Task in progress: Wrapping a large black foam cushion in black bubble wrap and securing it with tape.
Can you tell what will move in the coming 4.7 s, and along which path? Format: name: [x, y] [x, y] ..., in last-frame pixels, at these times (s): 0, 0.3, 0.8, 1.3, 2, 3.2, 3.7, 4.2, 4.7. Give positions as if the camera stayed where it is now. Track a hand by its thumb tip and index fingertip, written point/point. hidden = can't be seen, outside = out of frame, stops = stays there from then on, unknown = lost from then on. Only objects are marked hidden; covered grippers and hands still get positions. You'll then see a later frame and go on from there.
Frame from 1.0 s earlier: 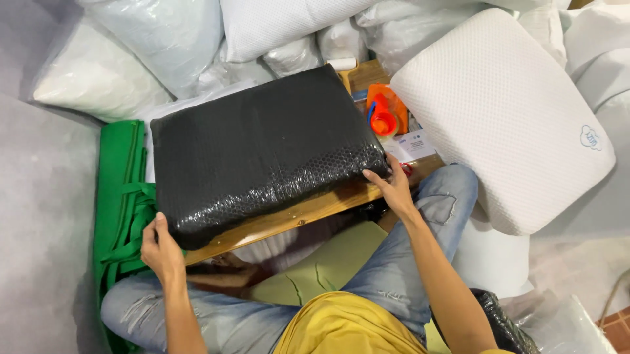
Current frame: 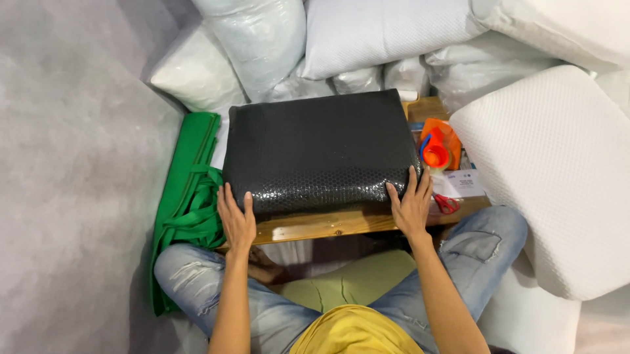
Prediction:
black bubble-wrapped cushion: [320, 155] [326, 154] [325, 158] [328, 160] [317, 155] [307, 149] stops
left hand: [249, 195]/[228, 184] [226, 198]/[229, 197] [230, 207]/[228, 206] [217, 210]/[219, 207] [210, 197]/[220, 191] [226, 217]/[217, 214] [226, 212]/[221, 213] [217, 198]/[217, 189] [277, 174]/[269, 161]
right hand: [388, 186]/[411, 168] [433, 188]/[451, 183] [421, 191]/[429, 185] [427, 191]/[438, 184] [432, 174]/[434, 177] [398, 207]/[415, 196] [411, 199]/[418, 188] [411, 191]/[413, 178] [355, 175]/[360, 156]

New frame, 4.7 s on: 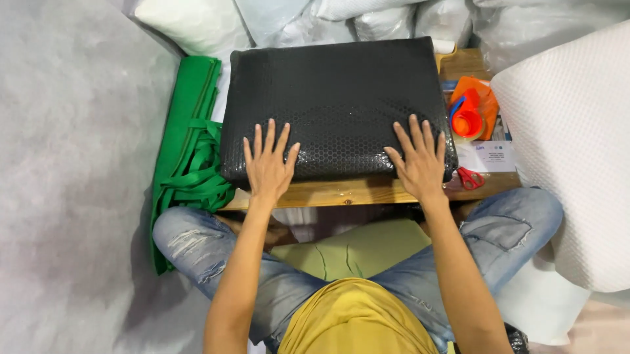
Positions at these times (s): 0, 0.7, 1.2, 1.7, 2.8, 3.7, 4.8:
black bubble-wrapped cushion: [338, 112] [340, 109] [347, 132] [344, 139] [344, 144] [342, 154] [454, 194]
left hand: [298, 144]/[288, 127] [238, 130]/[231, 133] [238, 155]/[236, 151] [241, 159]/[229, 162] [253, 165]/[243, 154] [188, 173]/[204, 161] unknown
right hand: [388, 149]/[396, 126] [430, 123]/[448, 126] [451, 155]/[461, 157] [440, 157]/[457, 150] [447, 162]/[445, 156] [506, 195]/[498, 169] outside

